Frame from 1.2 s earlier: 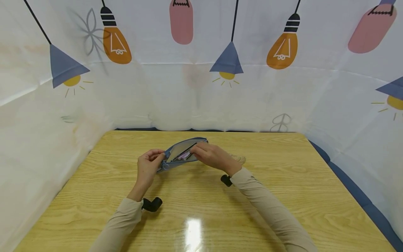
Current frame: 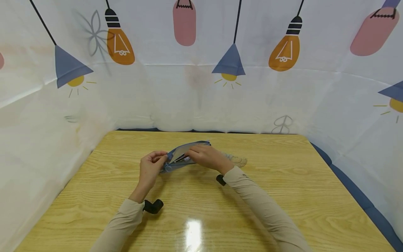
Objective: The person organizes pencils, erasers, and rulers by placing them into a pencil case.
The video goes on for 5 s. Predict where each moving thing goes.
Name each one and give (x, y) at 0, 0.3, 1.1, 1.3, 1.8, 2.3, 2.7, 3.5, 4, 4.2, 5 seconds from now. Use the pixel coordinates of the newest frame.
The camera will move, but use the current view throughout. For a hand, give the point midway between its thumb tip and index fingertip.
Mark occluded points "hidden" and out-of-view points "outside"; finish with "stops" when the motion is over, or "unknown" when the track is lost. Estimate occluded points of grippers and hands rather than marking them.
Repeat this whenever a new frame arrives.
left hand: (166, 156) (166, 156) (167, 156) (166, 156) (166, 156) (165, 155) (163, 155) (158, 153) (156, 153) stops
right hand: (187, 159) (185, 159) (183, 159) (182, 159) (182, 160) (183, 159) (184, 158) (191, 155) (198, 154) (203, 155) (218, 150)

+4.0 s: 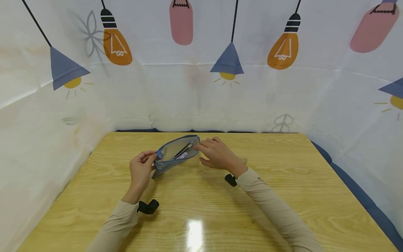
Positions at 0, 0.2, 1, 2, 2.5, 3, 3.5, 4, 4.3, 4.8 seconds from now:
clear plastic protractor: (243, 160) (243, 160) (243, 160) (243, 160) (243, 160) (243, 160) (232, 159) stops
right hand: (197, 155) (202, 155) (217, 150) (231, 155) (231, 160) (233, 160) stops

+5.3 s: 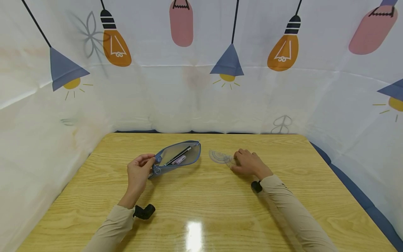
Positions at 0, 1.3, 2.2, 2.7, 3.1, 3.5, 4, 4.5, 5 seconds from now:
clear plastic protractor: (232, 162) (233, 162) (234, 161) (232, 160) (230, 159) (227, 159) (221, 160) (215, 159) (209, 159)
right hand: (234, 165) (235, 164) (234, 163) (232, 163) (230, 162) (227, 161) (219, 163) (213, 164) (207, 163)

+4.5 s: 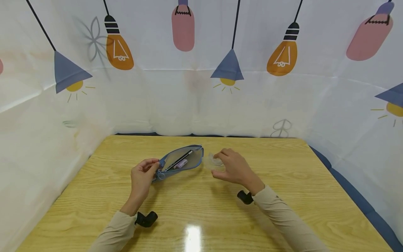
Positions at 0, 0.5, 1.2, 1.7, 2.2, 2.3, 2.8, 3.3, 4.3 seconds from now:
clear plastic protractor: (215, 162) (209, 162) (199, 162) (195, 162) (193, 163) (192, 163) (190, 163) (189, 165) (187, 165)
right hand: (213, 166) (207, 166) (199, 166) (196, 166) (194, 166) (193, 166) (190, 166) stops

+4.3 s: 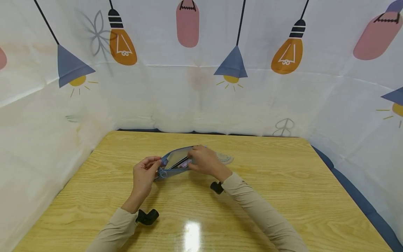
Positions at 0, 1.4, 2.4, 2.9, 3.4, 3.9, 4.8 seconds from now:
blue mesh pencil case: (179, 161) (178, 158) (173, 157) stops
left hand: (159, 160) (155, 159) (149, 157) stops
right hand: (188, 162) (194, 154) (212, 150) (217, 151) (220, 153) (221, 156) (223, 160)

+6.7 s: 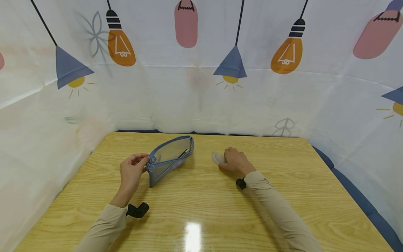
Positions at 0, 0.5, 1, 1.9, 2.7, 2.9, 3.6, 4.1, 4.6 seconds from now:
blue mesh pencil case: (171, 157) (171, 158) (171, 158) (171, 158) (174, 158) (175, 159) (179, 160) stops
left hand: (147, 157) (147, 157) (147, 157) (148, 157) (151, 158) (152, 158) (155, 159) stops

